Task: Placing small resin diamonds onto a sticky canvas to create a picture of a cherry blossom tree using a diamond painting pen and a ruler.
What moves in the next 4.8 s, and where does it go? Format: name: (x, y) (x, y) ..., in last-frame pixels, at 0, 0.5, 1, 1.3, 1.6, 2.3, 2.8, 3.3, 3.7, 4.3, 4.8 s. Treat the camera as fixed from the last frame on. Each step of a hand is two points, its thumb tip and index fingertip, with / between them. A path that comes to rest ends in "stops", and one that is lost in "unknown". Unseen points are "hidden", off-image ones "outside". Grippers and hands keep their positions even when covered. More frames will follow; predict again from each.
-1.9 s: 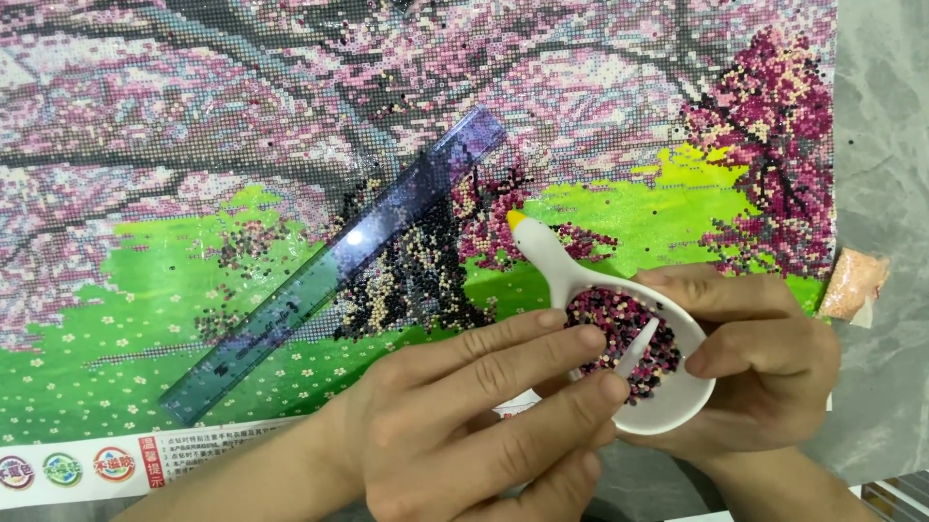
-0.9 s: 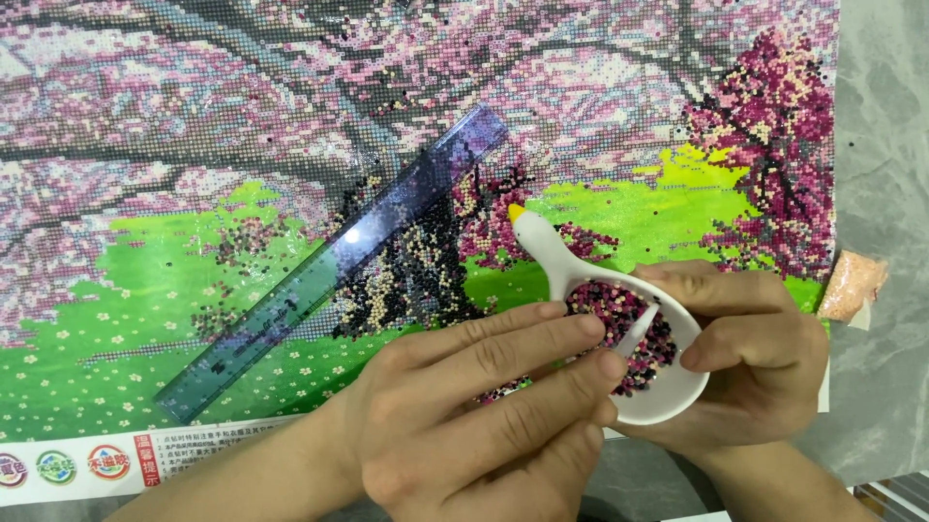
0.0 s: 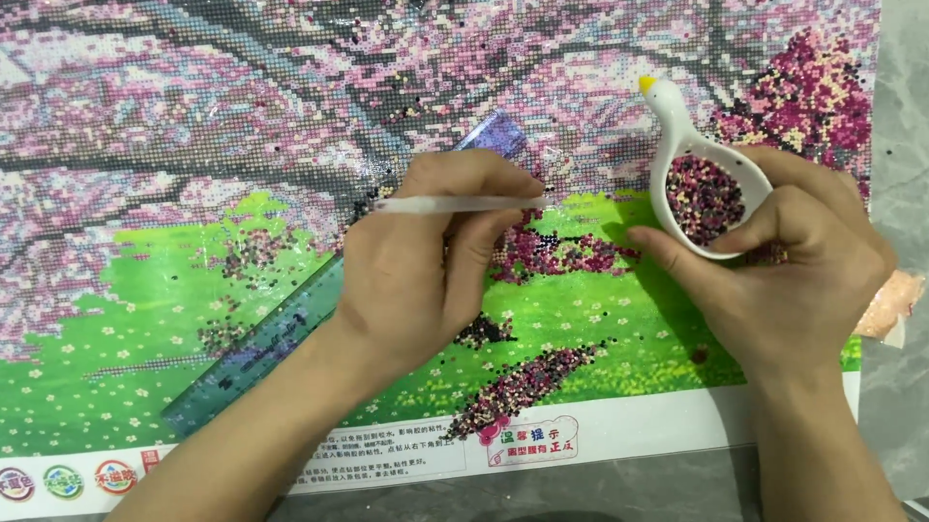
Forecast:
white duck-shaped dish of resin diamonds: (701, 184) (709, 162) (699, 164) (699, 164) (699, 164) (699, 164) (699, 164) (699, 164) (699, 164) (694, 235) (632, 323)
translucent white diamond painting pen: (462, 204) (492, 204) (499, 206) (472, 192) (467, 186) (468, 181) (458, 171) (467, 171) (474, 183) (505, 368) (670, 347)
left hand: (503, 208)/(519, 184) (509, 203)/(532, 176) (514, 203)/(536, 180) (501, 194)/(521, 175) (498, 190)/(518, 172) (493, 187)/(516, 171) (488, 179)/(501, 161) (495, 184)/(510, 169) (499, 191)/(514, 172) (562, 346)/(561, 331) (645, 453)/(613, 455)
right hand: (639, 225)/(728, 248) (642, 208)/(727, 230) (564, 258)/(640, 203) (528, 296)/(569, 203) (520, 306)/(549, 194) (516, 307)/(547, 196) (517, 295)/(548, 196) (515, 300)/(544, 194) (646, 220)/(757, 138) (629, 288)/(789, 223) (598, 354)/(698, 348)

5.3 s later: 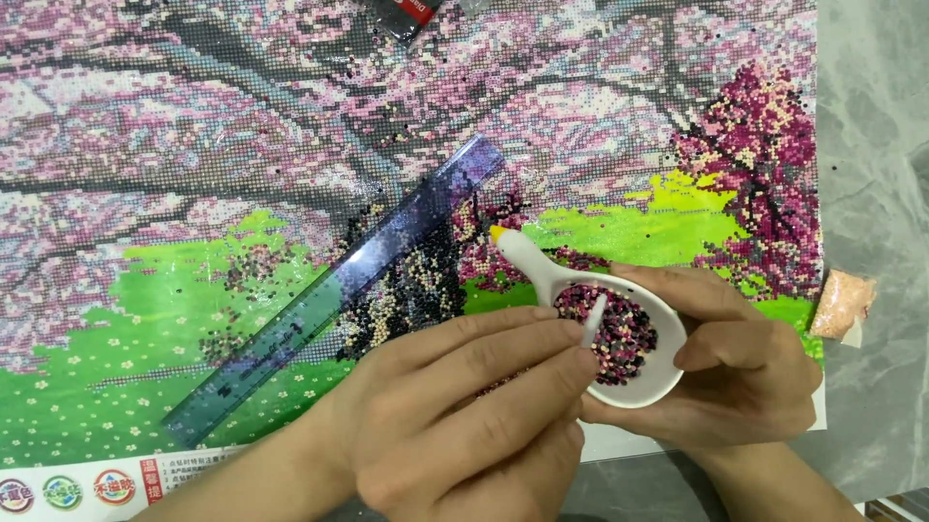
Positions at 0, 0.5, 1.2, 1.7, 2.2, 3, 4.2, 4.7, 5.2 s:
white duck-shaped dish of resin diamonds: (604, 323) (605, 322) (602, 320) (601, 319) (598, 318) (581, 325) (587, 314) (665, 190) (657, 181)
translucent white diamond painting pen: (592, 325) (568, 318) (572, 309) (568, 308) (574, 319) (600, 334) (604, 337) (452, 212) (472, 204)
left hand: (582, 429)/(567, 428) (564, 426)/(552, 433) (568, 426)/(559, 423) (563, 428)/(565, 408) (565, 434)/(565, 423) (588, 438)/(587, 431) (584, 459)/(560, 450) (499, 218)/(496, 196) (500, 210)/(498, 181)
right hand: (561, 351)/(666, 347) (556, 376)/(671, 374) (559, 378)/(669, 371) (572, 351)/(661, 360) (580, 330)/(659, 357) (568, 410)/(664, 376) (576, 363)/(648, 360) (614, 216)/(701, 248) (607, 207)/(685, 207)

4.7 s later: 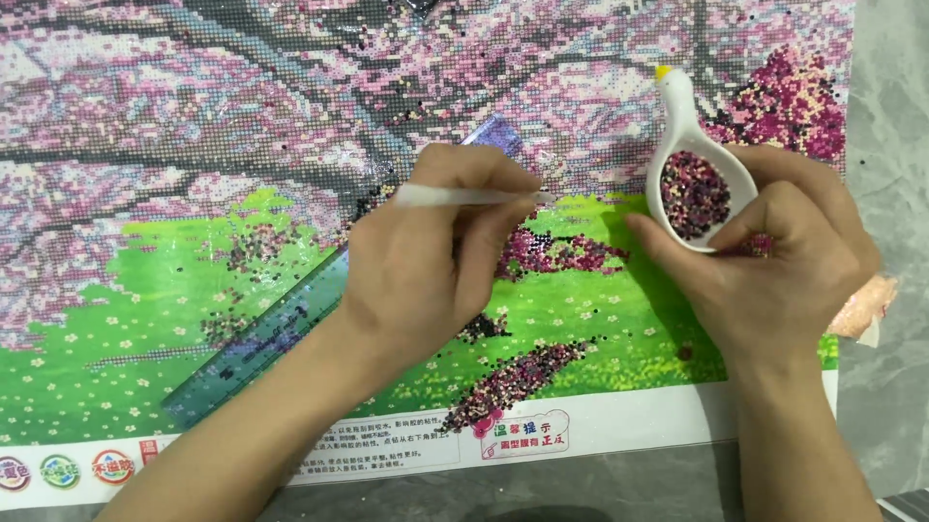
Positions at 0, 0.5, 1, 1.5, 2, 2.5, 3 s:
white duck-shaped dish of resin diamonds: (694, 180) (686, 169) (692, 141) stops
translucent white diamond painting pen: (472, 196) (491, 188) (425, 134) (498, 176) (503, 179) (426, 126) (426, 125)
left hand: (522, 204)/(519, 180) (521, 196)/(521, 164) (480, 147)/(472, 126) (519, 186)/(530, 158) (525, 197)/(531, 156) (478, 143)/(466, 113) (474, 146)/(464, 114)
right hand: (634, 206)/(726, 241) (628, 196)/(712, 198) (703, 481)/(696, 469) unknown

